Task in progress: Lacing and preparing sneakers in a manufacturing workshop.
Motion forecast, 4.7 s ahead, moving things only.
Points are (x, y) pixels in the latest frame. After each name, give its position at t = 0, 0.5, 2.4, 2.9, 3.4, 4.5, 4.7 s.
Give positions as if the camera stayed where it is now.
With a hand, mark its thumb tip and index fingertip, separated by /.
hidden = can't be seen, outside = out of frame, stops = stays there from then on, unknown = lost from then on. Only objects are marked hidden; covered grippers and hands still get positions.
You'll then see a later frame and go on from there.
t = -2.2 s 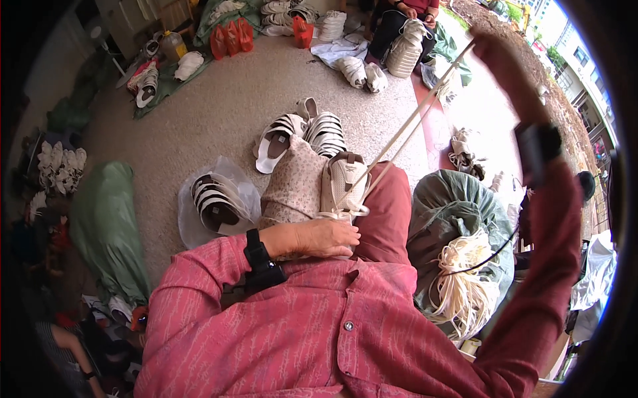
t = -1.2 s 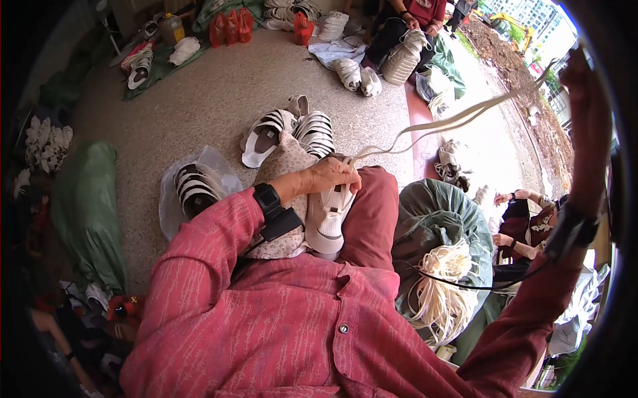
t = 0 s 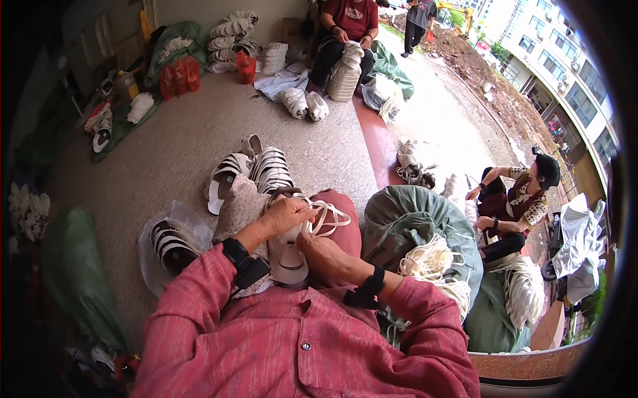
flat cream shoelace: (321, 214) (320, 212) (349, 139) (329, 229) (302, 227) (308, 231) (306, 234)
left hand: (314, 213)/(309, 218) (310, 209)/(307, 219) (278, 228)/(285, 227) (244, 186)/(251, 190) (213, 237)/(206, 246) (299, 232)/(302, 230) (299, 231)/(302, 229)

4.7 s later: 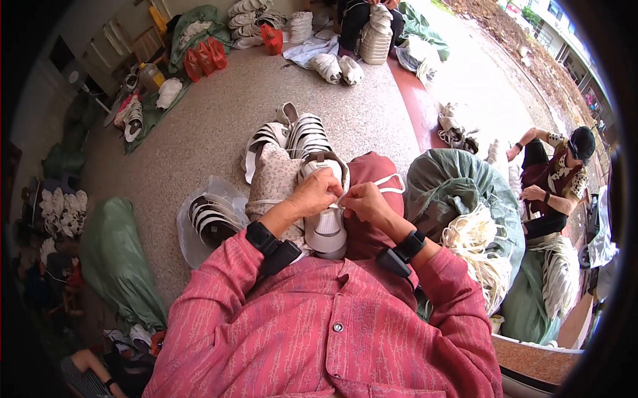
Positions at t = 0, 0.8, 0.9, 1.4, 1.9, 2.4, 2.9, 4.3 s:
flat cream shoelace: (343, 201) (343, 200) (343, 200) (289, 188) (306, 198) (311, 200) (295, 199) (297, 205)
left hand: (335, 198)/(338, 196) (336, 202)/(340, 198) (336, 203)/(341, 198) (162, 127)/(162, 127) (277, 178)/(273, 165) (308, 187)/(300, 191) (258, 174)/(270, 186) (167, 174)/(175, 171)
right hand: (344, 203)/(344, 206) (347, 209)/(353, 194) (346, 210)/(352, 194) (336, 192)/(343, 188) (354, 198)/(344, 193) (340, 206)/(331, 186) (331, 196)/(328, 186) (419, 199)/(417, 195)

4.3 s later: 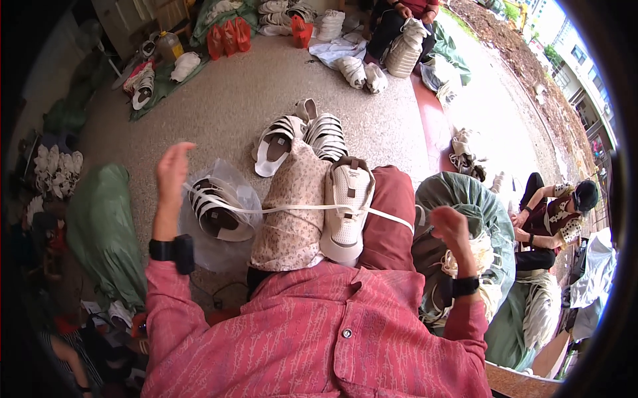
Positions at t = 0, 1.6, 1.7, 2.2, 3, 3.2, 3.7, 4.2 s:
flat cream shoelace: (324, 207) (325, 215) (326, 215) (338, 203) (359, 204) (366, 199) (375, 203) (393, 202)
left hand: (185, 149)/(195, 148) (329, 211)/(342, 193) (326, 211)/(342, 193) (332, 207)/(334, 196) (342, 195)/(340, 193) (341, 198)/(339, 196) (342, 216)/(345, 205) (371, 241)/(379, 231)
right hand: (435, 220)/(434, 216) (347, 206)/(345, 202) (348, 207)/(346, 200) (345, 208)/(340, 200) (435, 151)/(433, 155) (487, 159)/(483, 158) (526, 179)/(527, 183) (518, 183)/(515, 174)

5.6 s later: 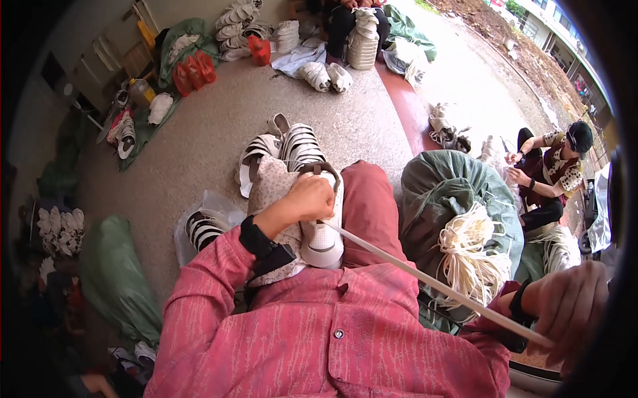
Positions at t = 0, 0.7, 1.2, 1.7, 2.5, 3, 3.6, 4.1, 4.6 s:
flat cream shoelace: (384, 257) (323, 208) (323, 213) (334, 213) (324, 211) (313, 213) (296, 207) (318, 208) (306, 209)
left hand: (333, 211)/(322, 205) (167, 176)/(169, 191) (301, 204)/(301, 195) (334, 205)/(337, 201) (285, 161)/(285, 161) (255, 221)/(262, 224) (239, 200)/(249, 197) (167, 224)/(171, 221) (240, 193)/(247, 195)

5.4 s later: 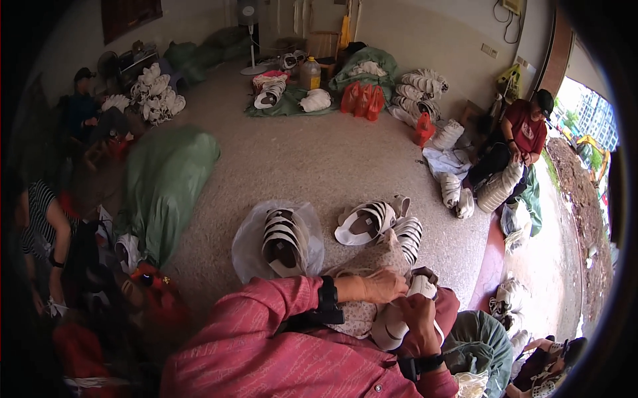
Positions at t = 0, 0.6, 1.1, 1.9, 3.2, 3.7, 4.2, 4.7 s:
white mesh sneaker upper with brown trim: (401, 313) (401, 315) (401, 311) (402, 309) (407, 307) (406, 307) (409, 308) (422, 310)
flat cream shoelace: (404, 300) (402, 305) (391, 303) (390, 304) (419, 303) (421, 307) stops
left hand: (403, 296)/(400, 294) (401, 298)/(401, 296) (396, 296)/(395, 294) (396, 295)/(412, 291) (395, 305)/(395, 299) (405, 305)/(408, 297) (407, 302)/(407, 298) (386, 232)/(394, 226)
right hand: (402, 298)/(408, 302) (404, 302)/(407, 305) (402, 302)/(403, 305) (417, 298)/(417, 294) (518, 291)/(514, 295) (528, 299)/(521, 299) (433, 325)/(429, 325) (511, 380)/(510, 372)

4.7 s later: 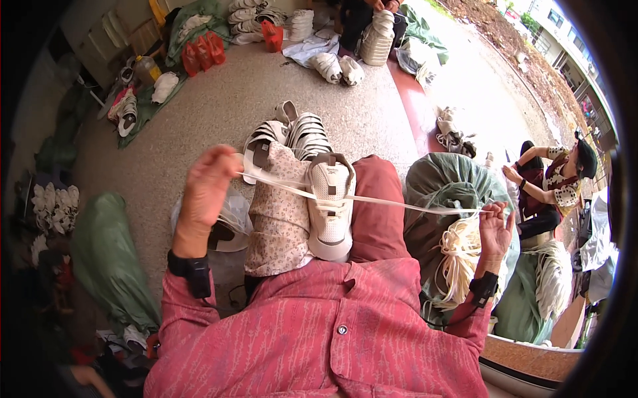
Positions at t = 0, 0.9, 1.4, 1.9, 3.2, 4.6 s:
left hand: (223, 163)/(231, 150) (306, 187)/(309, 185) (327, 195)/(325, 188) (302, 187)/(300, 185) (338, 206)/(337, 205) (323, 203)/(323, 201)
right hand: (512, 211)/(505, 204) (348, 191)/(347, 187) (345, 191)/(344, 187) (362, 174)/(363, 162) (352, 193)/(348, 194) (336, 198)/(333, 207)

